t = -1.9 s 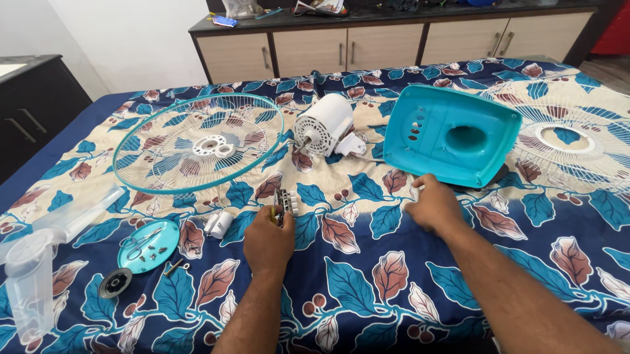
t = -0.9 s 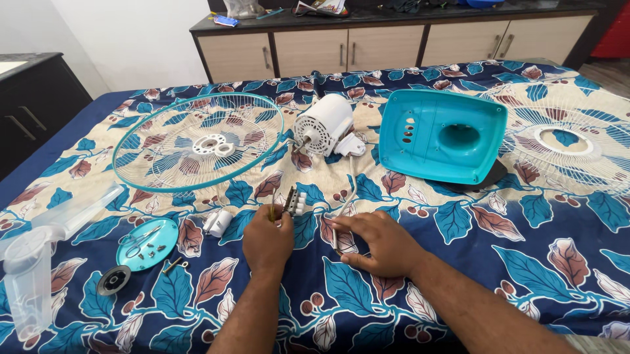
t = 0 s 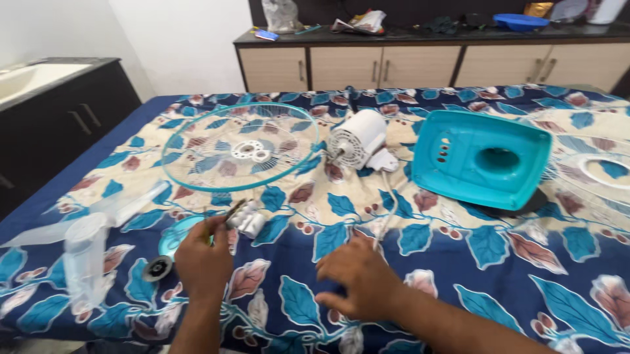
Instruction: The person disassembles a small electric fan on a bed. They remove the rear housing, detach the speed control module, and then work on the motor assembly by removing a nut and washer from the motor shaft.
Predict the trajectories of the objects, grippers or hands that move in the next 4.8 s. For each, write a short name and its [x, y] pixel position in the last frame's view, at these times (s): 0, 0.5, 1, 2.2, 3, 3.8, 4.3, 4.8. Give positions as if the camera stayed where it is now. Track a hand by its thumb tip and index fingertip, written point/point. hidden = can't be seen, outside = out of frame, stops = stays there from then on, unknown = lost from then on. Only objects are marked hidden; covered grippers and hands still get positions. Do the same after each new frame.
speed switch module with white buttons: [242, 215] [124, 257] [146, 250] [138, 246] stops
teal fan base: [480, 160] [480, 160] [480, 160] [480, 160] [480, 160] [538, 149] [525, 149] [484, 159]
white motor cable: [392, 208] [392, 208] [392, 208] [386, 212] [357, 204] stops
yellow screwdriver: [207, 232] [103, 285] [123, 275] [379, 218] [328, 228] stops
left hand: [220, 223]/[218, 217] [109, 269]/[104, 271] [130, 266]/[119, 262] [391, 238]/[377, 224] [339, 231]/[331, 224] stops
right hand: [320, 302]/[324, 281] [225, 317]/[225, 303] [234, 312]/[234, 300] [389, 199]/[392, 193] [391, 198]/[399, 187] [558, 198]/[553, 196] [541, 194]/[541, 187] [514, 181]/[573, 171]

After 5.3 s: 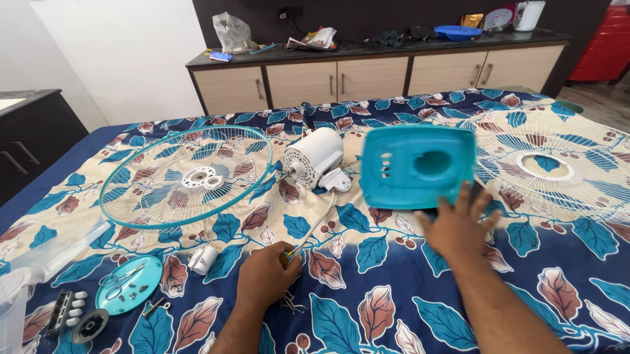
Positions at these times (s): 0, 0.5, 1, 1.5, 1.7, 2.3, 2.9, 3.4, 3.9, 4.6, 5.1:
teal fan base: [417, 167] [436, 168] [466, 163] stops
teal-rimmed fan grille: [194, 176] [194, 176] [194, 176] [194, 176] [194, 176] [191, 175] [221, 178] [299, 224] [300, 215] [291, 224] [211, 176]
white plastic ring nut: [214, 182] [214, 182] [214, 182] [214, 182] [214, 182] [214, 182] [229, 234] [309, 287] [293, 277] [250, 277] [180, 234]
white motor cable: [314, 227] [314, 226] [317, 227] [282, 219] stops
yellow screwdriver: [290, 255] [290, 253] [289, 254] [192, 221] [170, 222] [147, 231] [123, 287] [161, 296] [198, 301] [194, 324] [142, 298]
left hand: [301, 258]/[292, 251] [302, 258]/[293, 249] [301, 256]/[293, 248] [214, 219]/[167, 203] [193, 211]/[185, 216] [168, 220]/[172, 229] [142, 285]/[159, 275] [178, 279]/[187, 276] [225, 301]/[207, 277] [212, 304]/[223, 297] [136, 272]/[157, 257]
right hand: [417, 214]/[442, 195] [379, 233]/[376, 210] [400, 216]/[413, 195] [379, 246]/[384, 232] [377, 244]/[383, 232] [381, 244]/[387, 232] [406, 193]/[383, 201] [409, 233]/[387, 213] [425, 226]/[392, 214] [399, 236]/[382, 210] [406, 224]/[375, 224]

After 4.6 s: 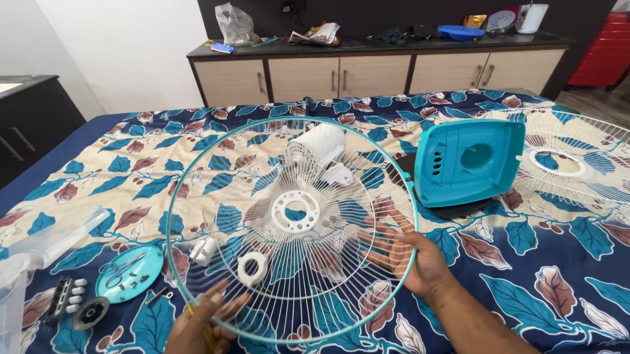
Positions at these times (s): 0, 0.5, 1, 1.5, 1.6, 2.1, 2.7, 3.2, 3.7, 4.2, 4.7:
teal-rimmed fan grille: [294, 216] [215, 166] [179, 170] stops
white plastic ring nut: [252, 267] [183, 224] [170, 201] [181, 201] stops
white motor cable: [285, 211] [285, 211] [285, 211] [285, 211] [285, 211] [285, 211] [285, 211] [305, 222] [322, 221] [350, 220] [356, 231]
yellow screwdriver: [194, 314] [142, 286] [168, 236] [189, 238] [213, 242] [278, 244] [359, 245] [359, 241] [362, 240] [351, 264] [370, 242]
left hand: [213, 294]/[223, 288] [137, 260]/[158, 247] [151, 204]/[156, 211] [168, 210]/[174, 212] [195, 214]/[205, 213] [346, 261]/[353, 246] [285, 250]/[260, 222] [274, 246]/[262, 232] [294, 244]/[295, 237] [319, 273]/[334, 258] [319, 257]/[315, 253]
right hand: [401, 230]/[384, 205] [407, 219]/[377, 219] [399, 227]/[376, 226] [382, 239]/[369, 234] [378, 244]/[367, 238] [352, 295]/[350, 289] [366, 261]/[368, 265] [354, 247]/[365, 243] [355, 246]/[367, 243] [349, 266]/[337, 235] [359, 238]/[368, 237]

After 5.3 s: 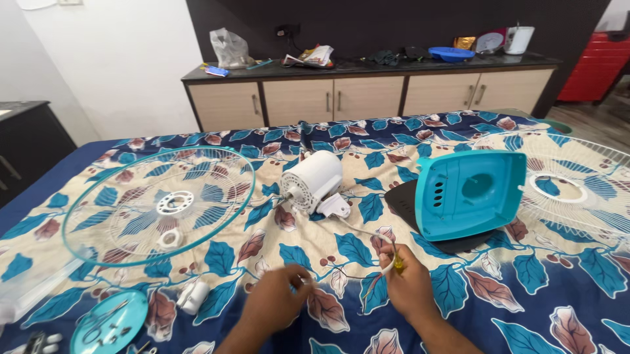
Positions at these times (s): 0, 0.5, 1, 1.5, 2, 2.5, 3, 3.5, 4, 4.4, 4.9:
white fan motor: [311, 182] [311, 182] [313, 174] [320, 181] [332, 197] [321, 235] [310, 243] stops
white motor cable: [389, 242] [383, 225] [386, 225] [391, 237] [393, 247] [421, 240] [417, 239] [405, 265] [402, 258] [427, 258] [444, 271]
yellow screwdriver: [398, 262] [392, 265] [397, 267] [392, 265] [408, 263] [426, 260] [424, 259] [419, 262] [423, 256] [449, 278] [464, 290]
left hand: [310, 287]/[305, 282] [288, 191]/[283, 192] [291, 184]/[298, 199] [312, 189]/[318, 193] [318, 226]/[330, 228] [315, 277]/[328, 280] [317, 285]/[329, 283] [278, 313]/[268, 297] [231, 337]/[224, 329] [235, 338]/[228, 325] [235, 337]/[225, 324]
right hand: [380, 256]/[383, 253] [374, 255]/[379, 252] [379, 253]/[383, 257] [377, 253]/[383, 259] [395, 254]/[390, 259] [415, 254]/[422, 242] [410, 253]/[428, 238] [408, 265]/[415, 253] [410, 263]/[418, 251] [438, 294]/[444, 268] [465, 313]/[454, 279]

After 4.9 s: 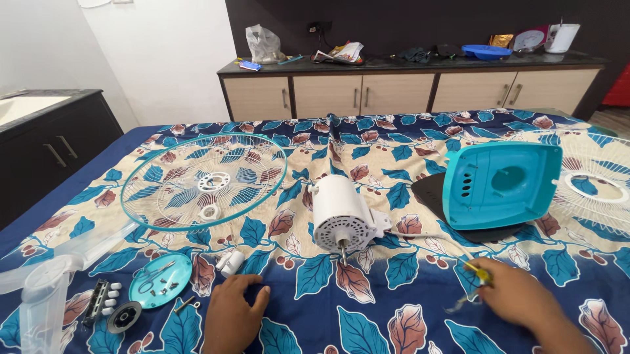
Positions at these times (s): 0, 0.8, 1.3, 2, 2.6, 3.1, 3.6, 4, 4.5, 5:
yellow screwdriver: [478, 271] [454, 258] [329, 294] [316, 296] [231, 299] stops
left hand: [266, 289]/[258, 278] [312, 312]/[289, 268] [313, 314]/[290, 270] [290, 304]/[290, 295] [194, 308]/[189, 301] [175, 290]/[176, 288] [169, 287]/[169, 287] [136, 255]/[146, 257] [110, 255]/[120, 257] [147, 299]/[132, 292]
right hand: [477, 290]/[468, 259] [453, 274]/[455, 248] [345, 303]/[336, 281] [333, 312]/[328, 279] [333, 308]/[335, 293] stops

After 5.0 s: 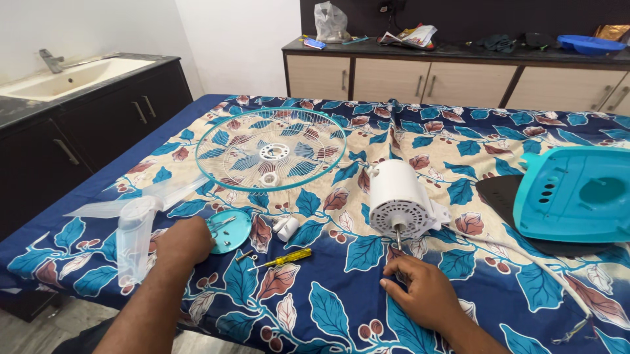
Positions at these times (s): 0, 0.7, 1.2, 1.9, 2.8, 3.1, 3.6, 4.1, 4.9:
bunch of small screws: [226, 239] [226, 239] [221, 238] [209, 221] hidden hidden hidden [407, 278] [410, 287]
left hand: [212, 244]/[200, 236] [208, 240]/[217, 238] [216, 245]/[223, 239] [209, 193]/[221, 203] [216, 233]/[214, 234] [216, 230]/[209, 232] [373, 247]/[378, 252] [390, 252]/[413, 261] [377, 237]/[422, 259]
right hand: [384, 284]/[387, 274] [384, 285]/[387, 274] [385, 285]/[388, 273] [383, 285]/[386, 274] [382, 287]/[386, 276] [382, 288]/[388, 279] [477, 236]/[439, 239] [462, 239]/[434, 242] [414, 289]/[411, 279]

